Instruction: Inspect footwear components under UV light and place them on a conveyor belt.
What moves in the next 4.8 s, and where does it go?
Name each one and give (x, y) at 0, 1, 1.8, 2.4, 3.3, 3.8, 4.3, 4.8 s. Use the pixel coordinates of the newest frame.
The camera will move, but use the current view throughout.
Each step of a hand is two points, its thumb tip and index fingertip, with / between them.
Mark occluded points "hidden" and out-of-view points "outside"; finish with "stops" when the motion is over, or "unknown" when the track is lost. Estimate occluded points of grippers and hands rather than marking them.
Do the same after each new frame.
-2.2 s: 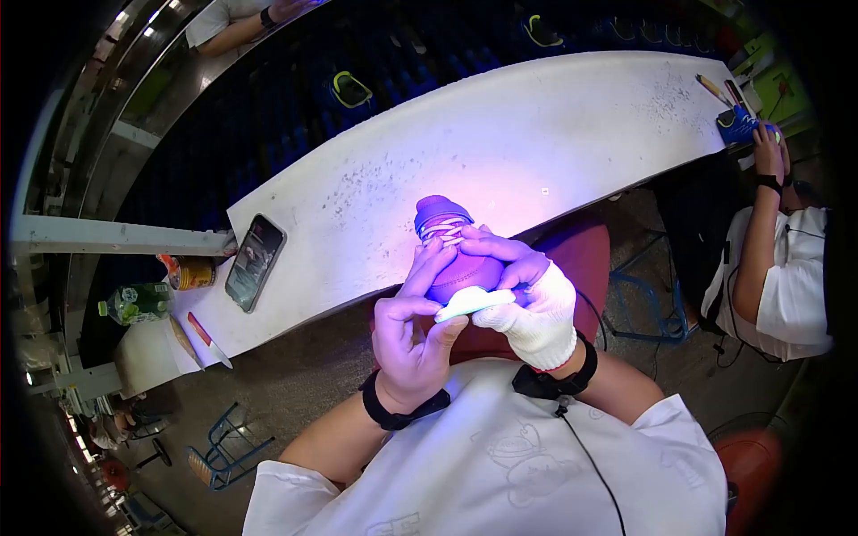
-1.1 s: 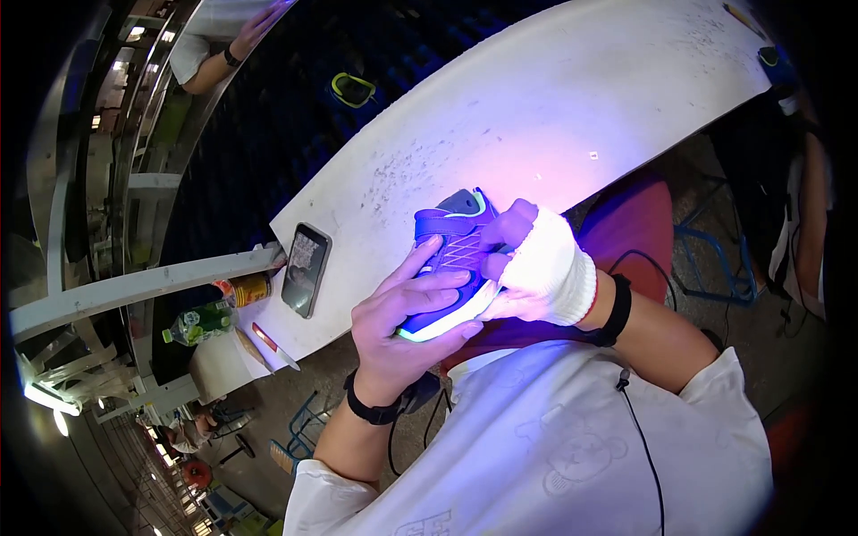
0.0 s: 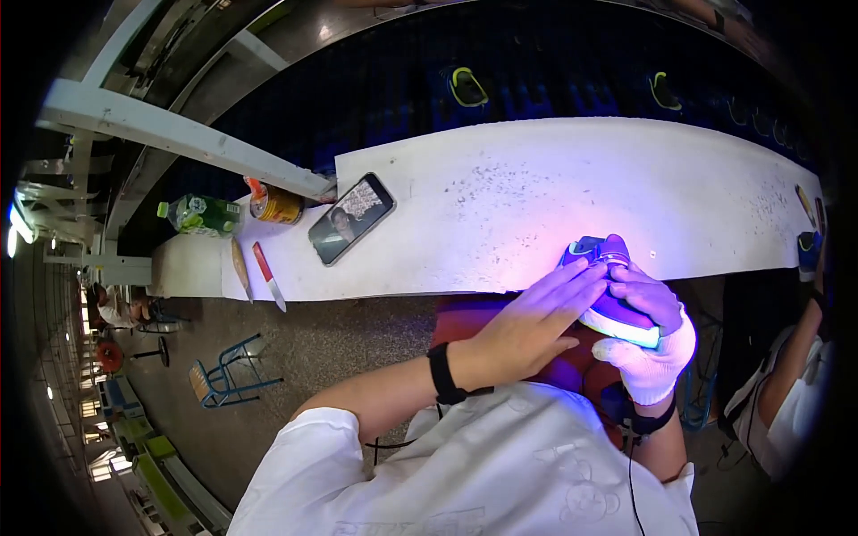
blue sneaker with white sole: (610, 292) (623, 287) (570, 226) (627, 218) (558, 266) hidden hidden hidden
left hand: (575, 342)/(605, 286) (593, 315)/(604, 287) (564, 263)/(546, 202) (617, 249)/(584, 177) (559, 334)/(550, 255) unknown
right hand: (582, 360)/(630, 299) (633, 326)/(639, 290) (573, 196)/(577, 183) (626, 153)/(612, 155) (535, 314)/(589, 238) (642, 218)/(658, 207) (638, 208)/(646, 209) (631, 207)/(642, 212)

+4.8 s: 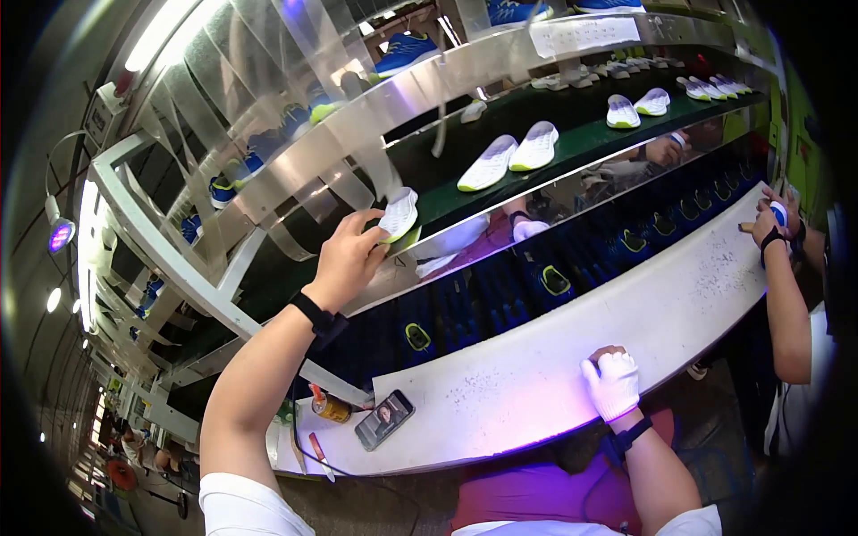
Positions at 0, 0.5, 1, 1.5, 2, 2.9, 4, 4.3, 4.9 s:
blue shoe upper: (417, 336) (417, 336) (452, 317) (515, 378) (543, 396) (536, 424) (505, 435) (488, 439) (506, 439)
white sole with green trim: (397, 214) (558, 389) (573, 389) (576, 380) (606, 393) (543, 455) (487, 466) (480, 466) (495, 474)
left hand: (383, 246)/(384, 235) (493, 313)/(479, 306) (446, 306)/(447, 310) (512, 383)/(509, 364) (554, 408)/(545, 378) (535, 461)/(511, 453) (507, 478)/(502, 447) (481, 471)/(480, 436) (479, 478)/(492, 420)
right hand: (586, 365)/(596, 364) (582, 377)/(590, 361) (586, 376)/(582, 368) (593, 421)/(592, 403) (629, 388)/(634, 373) (538, 460)/(554, 446) (516, 471)/(532, 447) (501, 471)/(521, 444) (515, 466)/(537, 444)

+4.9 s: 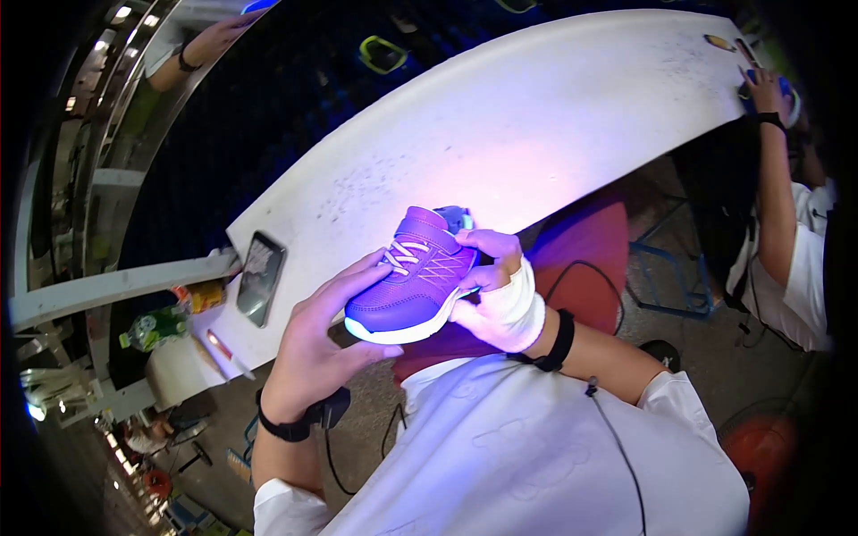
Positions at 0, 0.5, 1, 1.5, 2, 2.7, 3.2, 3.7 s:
blue shoe upper: (413, 272) (490, 243) (493, 233) (497, 206) (408, 211) (434, 186) (488, 285) (392, 269)
white sole with green trim: (416, 328) (510, 308) (514, 296) (507, 245) (461, 217) (475, 198) (524, 284) (409, 301)
left hand: (395, 348)/(381, 255) (495, 310)/(472, 286) (508, 297)/(475, 285) (447, 286)/(441, 224) (436, 259)/(406, 200) (462, 212)/(406, 173) (470, 296)/(466, 258) (400, 311)/(358, 278)
right hand: (439, 307)/(462, 275) (481, 338)/(491, 272) (486, 325)/(500, 263) (566, 209)/(552, 202) (401, 162)/(400, 159) (418, 115)/(410, 133) (532, 263)/(462, 221) (423, 286)/(424, 222)

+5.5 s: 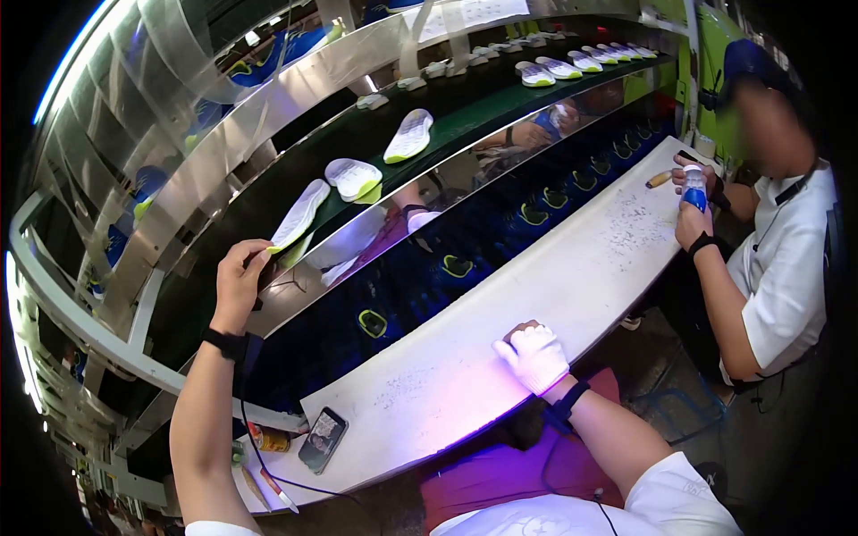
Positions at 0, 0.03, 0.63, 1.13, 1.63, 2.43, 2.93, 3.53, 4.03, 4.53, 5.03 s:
blue shoe upper: (373, 323) (373, 323) (368, 317) (391, 329) (437, 379) (446, 398) (436, 408) (438, 420) (433, 425) (411, 438) (416, 437)
white sole with green trim: (300, 214) (303, 213) (495, 372) (495, 366) (512, 364) (491, 426) (469, 435) (465, 454) (436, 459) (423, 473) (409, 472)
left hand: (270, 256)/(272, 249) (278, 256)/(279, 249) (389, 313)/(360, 322) (376, 328)/(387, 330) (437, 365)/(422, 356) (457, 412)/(441, 387) (461, 451)/(448, 438) (454, 464)/(434, 449) (423, 458)/(425, 438) (419, 477)/(400, 448) (411, 476)/(393, 433)
right hand: (499, 346)/(513, 349) (502, 345)/(515, 348) (500, 352)/(499, 338) (502, 348)/(506, 342) (523, 393)/(520, 375) (502, 428)/(510, 412) (475, 437)/(486, 422) (462, 470)/(485, 445) (459, 463)/(466, 442) (441, 474)/(455, 445) (427, 466)/(444, 437)

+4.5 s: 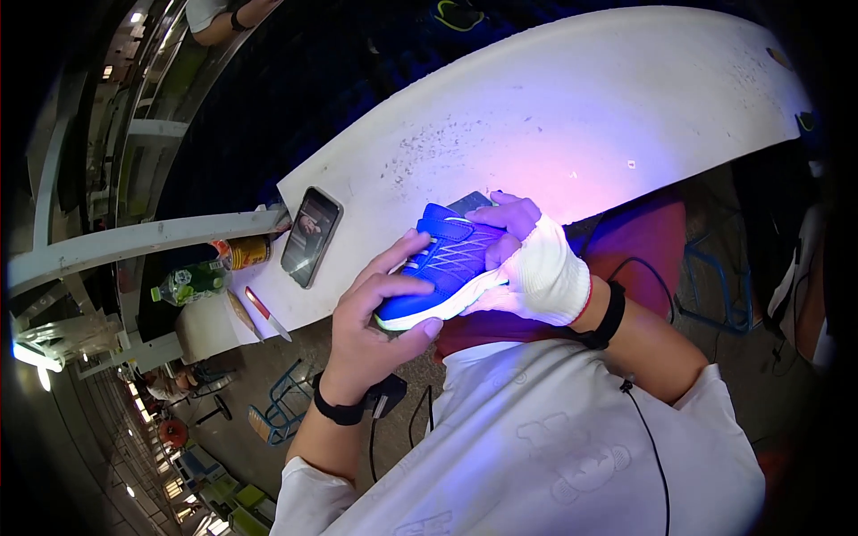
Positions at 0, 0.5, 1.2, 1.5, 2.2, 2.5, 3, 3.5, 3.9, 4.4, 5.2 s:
blue shoe upper: (440, 261) (437, 253) (519, 226) (541, 215) (495, 191) (495, 155) (524, 151) (587, 235) (526, 179) hidden hidden
white sole with green trim: (449, 306) (427, 300) (509, 275) (559, 280) (559, 186) (527, 134) (548, 138) (627, 246) hidden hidden hidden
left hand: (444, 317)/(415, 266) (431, 309)/(402, 233) (500, 266)/(485, 244) (551, 291)/(516, 281) (522, 241)/(504, 129) (526, 211)/(489, 139) (558, 195)/(490, 153) (574, 242)/(583, 189) (446, 225)/(431, 173) unknown
right hand: (473, 302)/(498, 259) (454, 291)/(482, 243) (501, 312)/(513, 257) (526, 327)/(533, 281) (615, 153)/(590, 155) (490, 136)/(486, 103) (501, 103)/(491, 107) (631, 258)/(580, 141) (507, 216)/(501, 175) (593, 115)/(592, 116) (574, 93)/(584, 99)

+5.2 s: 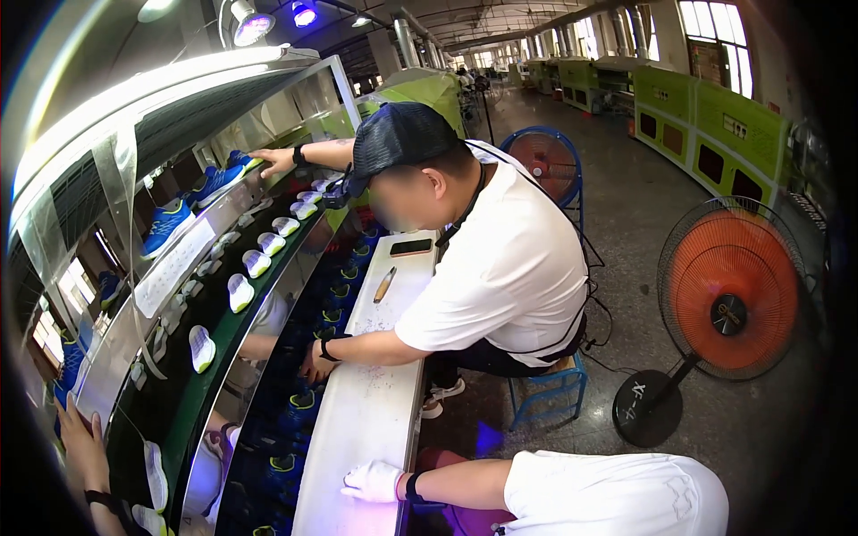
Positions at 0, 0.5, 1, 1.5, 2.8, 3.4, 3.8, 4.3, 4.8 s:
blue shoe upper: (264, 531) (264, 531) (264, 531) (264, 531) outside outside outside stops
white sole with green trim: (155, 474) (158, 474) (160, 475) (358, 502) (360, 504) (370, 513) outside outside outside
left hand: (86, 421)/(65, 396) (165, 508)/(156, 499) (178, 488)/(169, 473) (369, 519)/(360, 510) outside outside outside outside outside
right hand: (345, 493)/(355, 486) (349, 486)/(361, 480) (345, 490)/(358, 483) (359, 473)/(350, 460) (396, 517)/(382, 510) (368, 513)/(364, 505) outside/(385, 534) outside outside

